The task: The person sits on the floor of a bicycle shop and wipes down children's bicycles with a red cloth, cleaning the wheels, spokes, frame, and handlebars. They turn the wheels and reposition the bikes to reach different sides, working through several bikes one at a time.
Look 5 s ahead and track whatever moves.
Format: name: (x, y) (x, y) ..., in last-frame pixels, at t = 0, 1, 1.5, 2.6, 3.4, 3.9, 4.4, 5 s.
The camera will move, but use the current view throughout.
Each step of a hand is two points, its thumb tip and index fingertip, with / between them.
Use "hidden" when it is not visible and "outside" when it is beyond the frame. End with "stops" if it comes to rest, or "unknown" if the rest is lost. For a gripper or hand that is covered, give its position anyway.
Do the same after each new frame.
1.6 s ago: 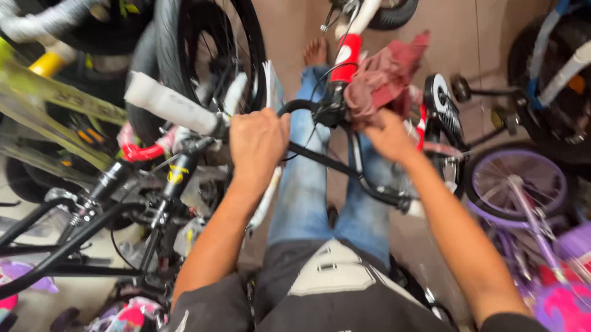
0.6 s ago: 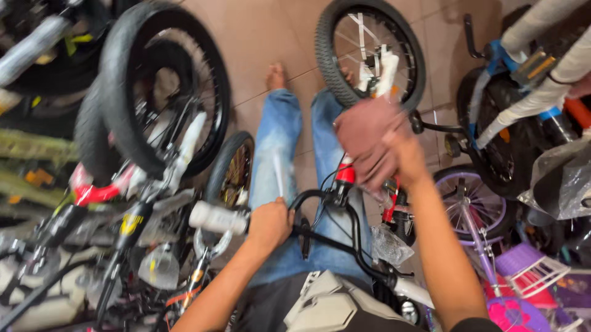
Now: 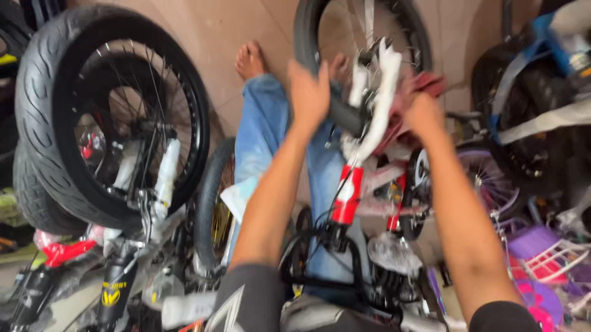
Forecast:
red cloth: (408, 106) (369, 115) (370, 123) (382, 94) (347, 78) (364, 102) (454, 191) (462, 208)
red children's bicycle: (360, 196) (344, 210) (344, 214) (330, 225) (334, 200) (346, 182) (358, 193) (384, 205)
left hand: (334, 60)/(294, 50) (277, 93)/(258, 95) (270, 92)/(234, 91) (233, 114)/(240, 119) (209, 124)/(231, 121) (238, 98)/(232, 108) (276, 329)/(245, 286) (227, 323)/(221, 308)
right hand: (398, 109)/(407, 103) (349, 127)/(355, 121) (370, 124)/(373, 119) (357, 101)/(341, 93) (344, 89)/(320, 89) (362, 128)/(378, 132) (474, 206)/(463, 209) (480, 223)/(463, 200)

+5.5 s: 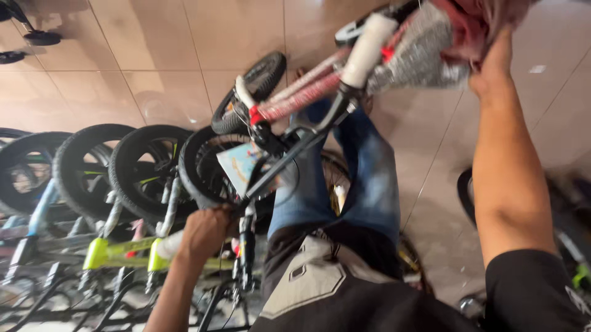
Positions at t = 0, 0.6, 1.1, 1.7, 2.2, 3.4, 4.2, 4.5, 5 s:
red cloth: (480, 26) (515, 126) (519, 181) (397, 183) (415, 194) outside outside outside outside
red children's bicycle: (309, 94) (381, 126) (456, 141) (478, 137) (518, 180) outside outside outside outside
left hand: (234, 218)/(224, 219) (270, 214)/(268, 211) (330, 227)/(348, 194) (334, 211)/(347, 193) (361, 205)/(377, 191) (524, 260)/(533, 237) outside outside outside
right hand: (516, 3)/outside (537, 130)/(517, 110) (523, 195)/(551, 182) (380, 222)/(399, 211) (388, 232)/(407, 222) outside outside outside outside

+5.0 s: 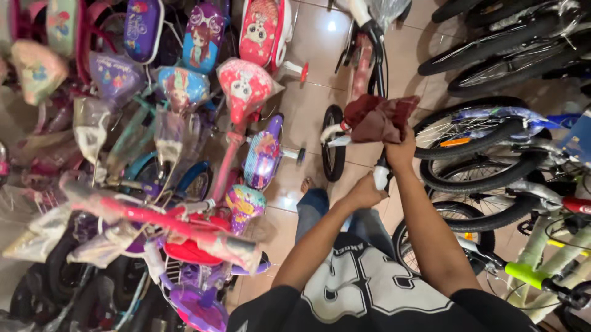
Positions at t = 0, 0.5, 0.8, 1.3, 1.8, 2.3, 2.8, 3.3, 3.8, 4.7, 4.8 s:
red cloth: (379, 118) outside outside outside outside outside outside outside outside outside outside
red children's bicycle: (363, 74) outside outside outside outside outside outside outside outside outside outside
left hand: (390, 191)/(383, 173) (364, 76)/(365, 70) outside outside outside outside outside outside outside outside outside
right hand: (380, 128)/(394, 107) outside outside outside outside outside outside outside outside outside outside

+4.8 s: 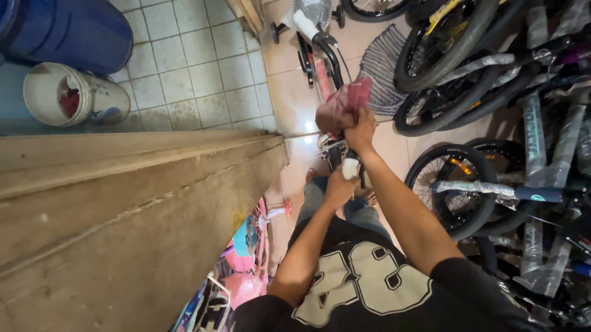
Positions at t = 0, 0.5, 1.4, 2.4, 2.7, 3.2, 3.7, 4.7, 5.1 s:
red cloth: (343, 106) (336, 76) outside (369, 10) outside outside outside (403, 53) (333, 54)
red children's bicycle: (325, 76) (315, 48) outside outside outside outside outside outside outside
left hand: (360, 174)/(356, 163) (357, 148)/(352, 139) (361, 44)/(359, 43) (397, 67)/(385, 74) (371, 56)/(364, 64) (335, 9)/(323, 12) outside outside outside
right hand: (340, 112)/(355, 91) (337, 85)/(345, 63) (319, 2)/outside (365, 41)/outside (342, 24)/outside outside outside (405, 52)/(401, 54) (328, 49)/(327, 52)

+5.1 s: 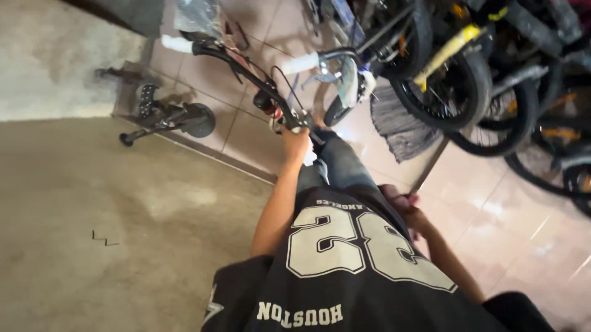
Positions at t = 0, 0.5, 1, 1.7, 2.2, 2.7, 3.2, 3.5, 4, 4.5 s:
red cloth: (399, 203) (400, 230) (442, 254) (527, 309) outside outside outside outside outside outside
red children's bicycle: (242, 66) (256, 74) (303, 83) hidden hidden hidden hidden hidden hidden hidden
left hand: (307, 124)/(293, 118) (298, 129)/(284, 124) (301, 137)/(283, 133) outside outside outside outside outside outside outside
right hand: (394, 205)/(390, 202) (393, 228)/(391, 223) (442, 257)/(440, 251) (527, 320)/(518, 317) outside outside outside outside outside outside

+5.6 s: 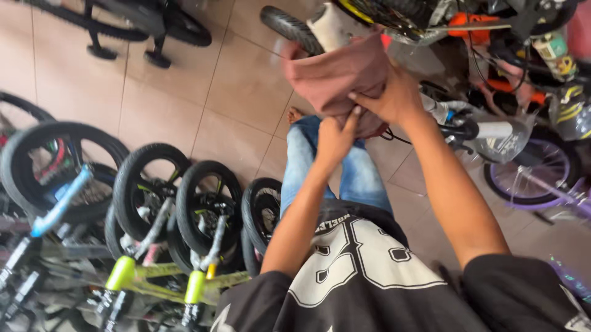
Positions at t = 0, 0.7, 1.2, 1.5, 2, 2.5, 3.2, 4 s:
red cloth: (337, 81) (433, 136) (410, 128) (383, 144) (358, 134) (388, 134) (373, 145) (400, 128)
blue children's bicycle with wrapped frame: (443, 113) (400, 94) (412, 95) (406, 108) (397, 121) (421, 115) (420, 115) (396, 104)
left hand: (361, 105)/(352, 121) (350, 104)/(358, 66) (336, 108)/(327, 73) (322, 123)/(325, 97) (309, 165)/(303, 144) (326, 182)/(320, 159) (342, 186)/(337, 170) (348, 164)/(342, 155)
right hand: (352, 97)/(371, 59) (454, 154)/(478, 128) (418, 144)/(434, 120) (390, 155)/(409, 164) (348, 101)/(346, 110) (368, 94)/(373, 103) (356, 128)/(375, 121) (377, 151)/(367, 145)

